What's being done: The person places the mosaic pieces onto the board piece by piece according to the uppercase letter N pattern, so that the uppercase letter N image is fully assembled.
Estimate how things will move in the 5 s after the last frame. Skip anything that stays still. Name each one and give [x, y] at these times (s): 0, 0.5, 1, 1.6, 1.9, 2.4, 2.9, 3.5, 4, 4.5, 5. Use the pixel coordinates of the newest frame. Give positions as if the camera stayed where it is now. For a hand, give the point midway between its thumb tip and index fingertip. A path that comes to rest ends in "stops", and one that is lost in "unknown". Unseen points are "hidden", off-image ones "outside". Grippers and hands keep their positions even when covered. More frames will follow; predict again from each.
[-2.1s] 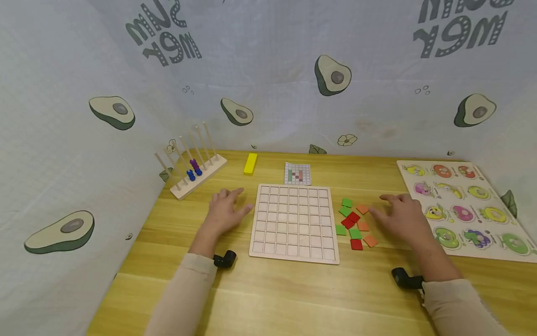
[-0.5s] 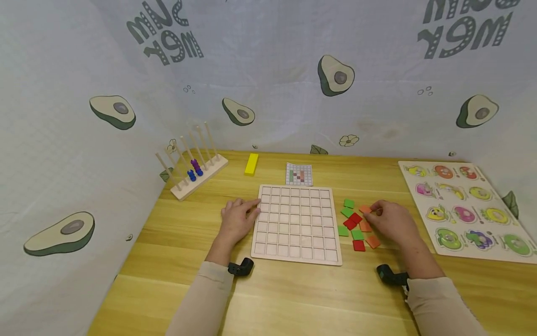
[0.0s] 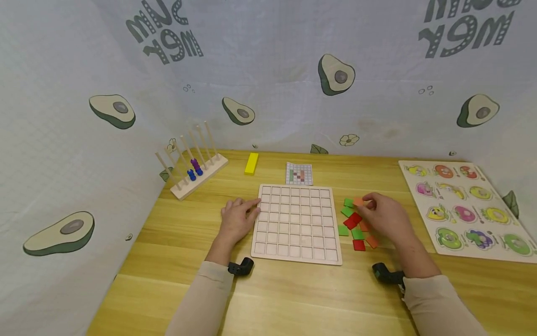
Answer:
orange square tile: [358, 202] [338, 199] [318, 202] [309, 209] stops
right hand: [371, 206] [350, 203] [332, 206] [322, 210] [320, 211] [319, 210] [339, 207] [370, 216] [382, 228] stops

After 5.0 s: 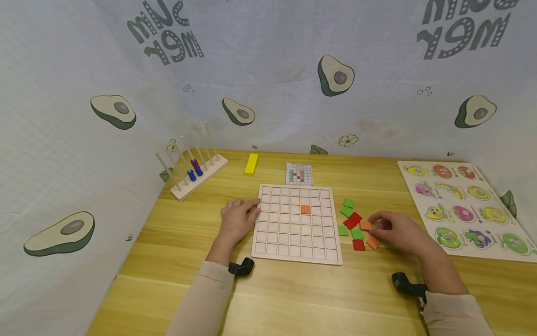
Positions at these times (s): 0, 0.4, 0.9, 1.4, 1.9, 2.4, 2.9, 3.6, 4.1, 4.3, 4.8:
orange square tile: [366, 225] [358, 221] [338, 219] [320, 219] [313, 219] [309, 218] stops
right hand: [379, 228] [372, 226] [352, 223] [334, 221] [327, 221] [322, 221] [320, 221] [346, 225] [375, 238] [381, 242] [384, 245]

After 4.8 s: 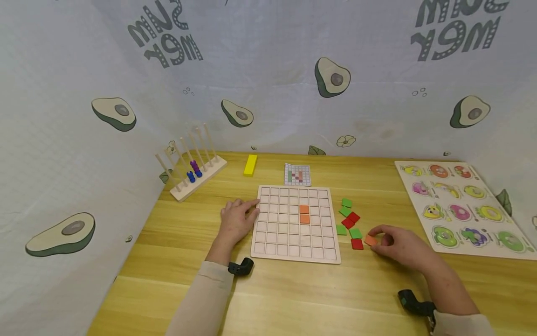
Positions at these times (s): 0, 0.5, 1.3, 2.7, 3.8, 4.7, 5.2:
orange square tile: [370, 241] [371, 240] [371, 239] [324, 231] [306, 229] stops
right hand: [381, 244] [385, 243] [384, 241] [337, 235] [321, 231] [333, 224] [353, 218]

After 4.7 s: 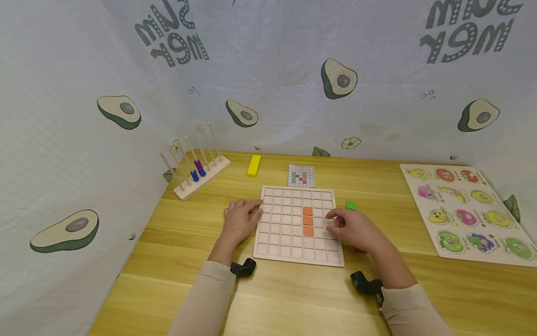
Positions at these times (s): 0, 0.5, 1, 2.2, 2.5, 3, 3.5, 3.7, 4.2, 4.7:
red square tile: hidden hidden [357, 220] [359, 220] [360, 219] [355, 216] [342, 220] [337, 222] [326, 230] [315, 240]
right hand: [337, 226] [357, 221] [372, 221] [375, 223] [376, 222] [370, 220] [357, 224] [352, 226] [342, 234] [329, 244]

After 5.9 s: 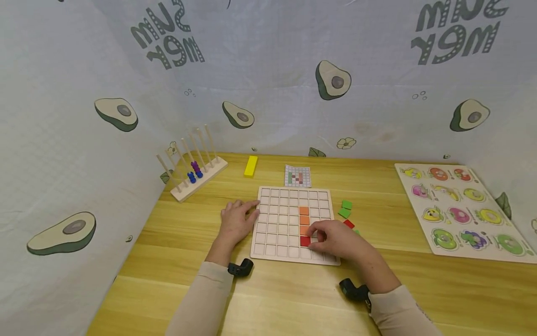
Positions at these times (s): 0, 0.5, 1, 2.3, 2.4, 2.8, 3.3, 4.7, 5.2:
red square tile: [349, 224] [348, 224] [346, 224] [349, 222] [350, 223] [350, 223] [350, 222] [325, 223] [314, 225]
right hand: [320, 244] [343, 229] [359, 227] [364, 223] [366, 223] [366, 226] [366, 226] [340, 227] [329, 229]

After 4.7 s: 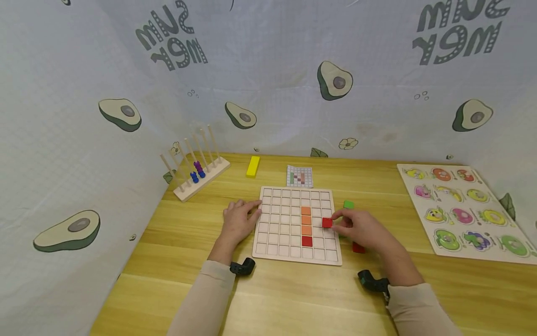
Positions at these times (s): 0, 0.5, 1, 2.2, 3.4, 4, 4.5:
red square tile: [327, 223] [316, 225] [307, 227] [296, 230] stops
right hand: [342, 227] [331, 229] [320, 230] [312, 232] [368, 250] [373, 252] [369, 249]

